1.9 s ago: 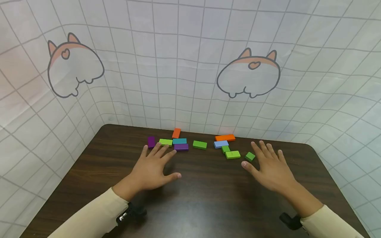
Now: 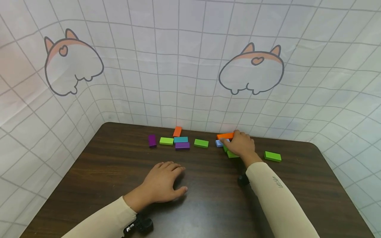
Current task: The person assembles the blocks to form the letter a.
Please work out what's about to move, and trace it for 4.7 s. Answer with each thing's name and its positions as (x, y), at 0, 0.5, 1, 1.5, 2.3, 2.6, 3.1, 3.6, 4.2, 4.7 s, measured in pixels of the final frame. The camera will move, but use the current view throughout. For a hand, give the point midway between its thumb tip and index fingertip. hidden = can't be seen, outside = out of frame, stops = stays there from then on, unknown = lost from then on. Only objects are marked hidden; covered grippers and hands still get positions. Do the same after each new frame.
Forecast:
long orange block: (226, 136) (226, 136) (225, 136) (224, 137) (222, 141) (221, 142) (222, 146) (226, 158) (228, 171) (228, 173)
small green square block: (226, 149) (226, 149) (226, 149) (228, 151) (232, 154) stops
light blue block: (219, 143) (219, 143) (219, 143) (222, 147) (226, 149) stops
lime green rectangular block: (232, 155) (232, 155) (232, 155) (234, 156) (241, 157) stops
right hand: (226, 136) (224, 135) (223, 135) (221, 136) (220, 140) (220, 141) (221, 146) (224, 158) (227, 170) (227, 172)

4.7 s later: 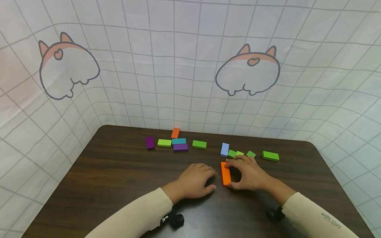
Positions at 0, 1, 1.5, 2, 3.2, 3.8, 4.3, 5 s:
small green square block: (232, 154) (232, 154) (232, 153) (237, 154) (242, 184) (237, 189) (231, 191) (228, 189)
left hand: (214, 178) (223, 175) stops
right hand: (225, 173) (230, 154) (229, 152) (234, 155) (238, 184) (236, 188) (232, 190) (228, 190)

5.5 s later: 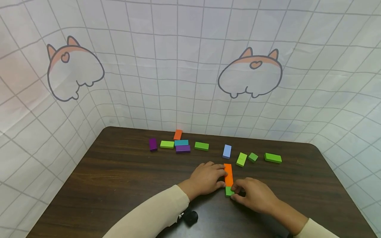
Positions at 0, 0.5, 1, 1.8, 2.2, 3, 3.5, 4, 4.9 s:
violet rectangular block: (183, 149) (183, 149) (183, 149) (183, 149) (183, 149) (185, 149) (186, 149) (187, 153) (194, 156)
left hand: (225, 177) (225, 177) (225, 176) (225, 173) (219, 167) (189, 150) (185, 151) (184, 152) (191, 156)
right hand: (230, 191) (228, 186) (227, 184) (228, 180) stops

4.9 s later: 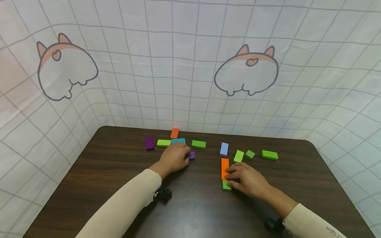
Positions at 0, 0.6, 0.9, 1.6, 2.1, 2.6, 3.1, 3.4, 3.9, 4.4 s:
violet rectangular block: (190, 155) (191, 155) (191, 156) (191, 155) (191, 155) (197, 156) (205, 158) (209, 159) (214, 159) (216, 159)
left hand: (188, 155) (188, 156) (189, 155) (189, 155) (189, 155) (193, 156) (202, 157) (205, 157) (211, 158) (213, 159)

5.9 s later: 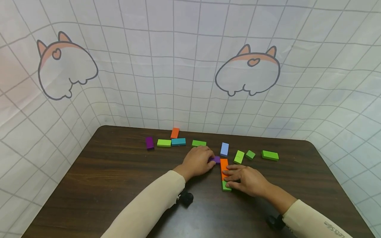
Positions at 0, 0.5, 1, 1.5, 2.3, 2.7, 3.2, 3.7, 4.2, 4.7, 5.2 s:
lime green rectangular block: (164, 143) (164, 143) (164, 143) (164, 143) (165, 144) (167, 142) (179, 147) (190, 154) (196, 157) stops
left hand: (212, 158) (197, 149) (183, 143) (171, 142) (163, 144) (165, 143) (177, 148) (187, 154) (193, 157) (196, 158) (196, 158)

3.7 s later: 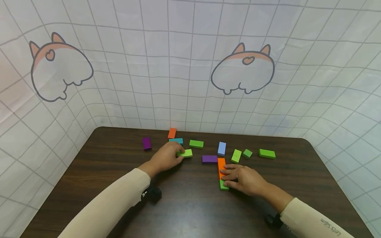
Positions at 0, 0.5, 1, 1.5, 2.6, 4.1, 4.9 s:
lime green rectangular block: (186, 153) (192, 156) (195, 158) stops
dark magenta block: (146, 143) (146, 143) (146, 143) (146, 143) (146, 143) (148, 143) (158, 145)
left hand: (184, 154) (190, 157) (193, 158) (194, 158) (184, 154) (148, 143) (158, 146)

